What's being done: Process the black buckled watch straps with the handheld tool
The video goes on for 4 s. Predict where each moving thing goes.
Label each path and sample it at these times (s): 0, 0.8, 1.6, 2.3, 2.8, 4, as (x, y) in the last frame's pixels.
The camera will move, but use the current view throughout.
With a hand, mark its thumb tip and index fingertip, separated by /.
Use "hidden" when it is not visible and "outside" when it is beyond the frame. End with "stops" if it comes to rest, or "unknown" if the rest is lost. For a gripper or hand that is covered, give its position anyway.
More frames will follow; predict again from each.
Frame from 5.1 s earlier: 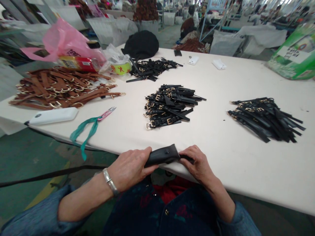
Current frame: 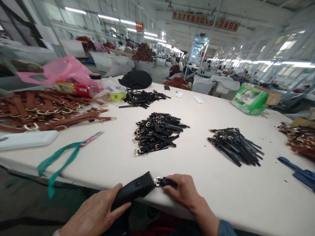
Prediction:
black corded electric trimmer: (133, 191) (126, 191) (132, 195) (146, 190) stops
black strap with gold buckle: hidden (161, 136) (172, 186) (177, 188) stops
left hand: (126, 202)/(123, 188) (118, 204)/(117, 196) (126, 210)/(120, 202) (140, 203)/(136, 195) (139, 202)/(136, 192) (139, 202)/(135, 195)
right hand: (167, 187)/(166, 183) (157, 138)/(158, 135) (165, 190)/(162, 185) (169, 192)/(165, 187) stops

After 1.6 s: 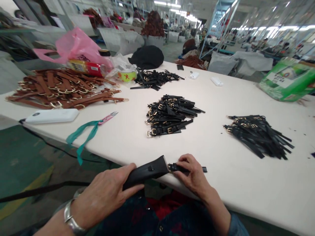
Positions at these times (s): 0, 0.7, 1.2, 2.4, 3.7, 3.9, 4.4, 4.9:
black corded electric trimmer: (146, 172) (159, 170) (158, 169) (159, 169) (161, 168) (160, 168) (165, 162) (161, 167)
black strap with gold buckle: (184, 168) (189, 170) (188, 171) (189, 170) stops
left hand: (141, 185)/(135, 176) (154, 180)/(149, 173) (153, 179)/(149, 170) (153, 179)/(148, 172) (156, 177)/(150, 170) (155, 176)/(149, 169) (162, 172)/(154, 165) (157, 176)/(151, 170)
right hand: (176, 171)/(174, 166) (181, 173)/(177, 169) (182, 173)/(180, 168) (182, 172)/(179, 168) (180, 161)/(179, 163) (184, 170)/(179, 161) stops

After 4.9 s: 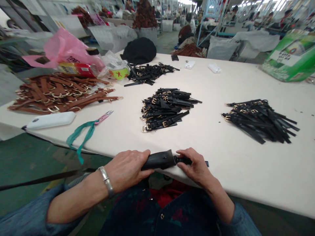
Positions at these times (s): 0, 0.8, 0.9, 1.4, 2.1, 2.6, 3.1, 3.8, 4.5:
black corded electric trimmer: (157, 161) (157, 158) (154, 155) (166, 159) (161, 159) (157, 155) (155, 157) (148, 147) (157, 161)
black strap with gold buckle: (187, 161) (186, 162) (184, 161) (188, 163) (186, 162) (184, 161) (184, 161) (181, 159) (184, 160)
left hand: (152, 170)/(147, 164) (153, 166)/(147, 160) (150, 164)/(144, 159) (162, 167)/(157, 160) (157, 167)/(152, 159) (153, 163)/(147, 157) (153, 164)/(146, 158) (144, 157)/(137, 152) (152, 170)/(146, 164)
right hand: (182, 164)/(177, 153) (185, 165)/(182, 159) (184, 165)/(182, 160) (186, 166)/(183, 161) (185, 166)/(183, 163) (186, 166)/(183, 161) (185, 165)/(184, 161) (185, 161)/(181, 162) (183, 163)/(184, 164)

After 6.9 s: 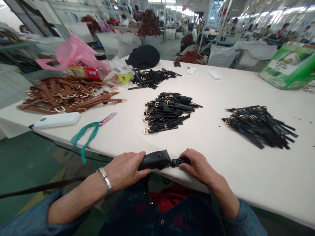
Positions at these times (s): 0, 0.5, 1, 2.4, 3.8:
black corded electric trimmer: (153, 161) (152, 162) (142, 160) (147, 160) (150, 161)
black strap with gold buckle: (181, 161) (182, 164) (232, 127) hidden hidden
left hand: (150, 169)/(143, 165) (149, 171)/(144, 166) (137, 170)/(133, 166) (143, 170)/(137, 166) (145, 170)/(140, 165)
right hand: (182, 165)/(181, 161) (178, 167)/(176, 163) (228, 130)/(231, 124) (174, 160)/(172, 157) (173, 158)/(174, 161)

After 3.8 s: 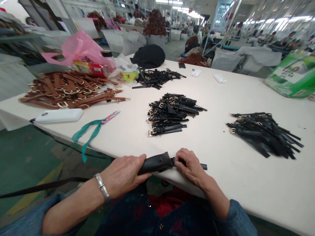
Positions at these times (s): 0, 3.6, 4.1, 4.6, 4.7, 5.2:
black corded electric trimmer: (153, 164) hidden hidden (159, 158) (159, 157) (152, 163)

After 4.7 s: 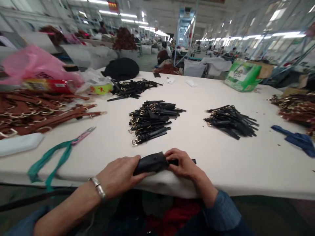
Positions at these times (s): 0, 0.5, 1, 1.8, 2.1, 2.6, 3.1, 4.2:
black corded electric trimmer: (149, 164) (143, 172) (144, 164) (141, 175) (151, 172) (162, 165) (150, 173) (164, 165)
black strap with gold buckle: (176, 162) (174, 163) (175, 163) (173, 170) (179, 167) (182, 166) (178, 167) (185, 166)
left hand: (146, 174)/(140, 169) (140, 180)/(133, 175) (142, 173)/(135, 171) (139, 187)/(131, 182) (149, 182)/(140, 177) (161, 173)/(151, 169) (147, 181)/(139, 176) (164, 172)/(154, 167)
right hand: (168, 167)/(164, 164) (174, 167)/(164, 160) (179, 163)/(176, 160) (178, 173)/(175, 173) (180, 172)/(177, 167) (180, 171)/(176, 157) (181, 171)/(175, 156) (182, 171)/(177, 153)

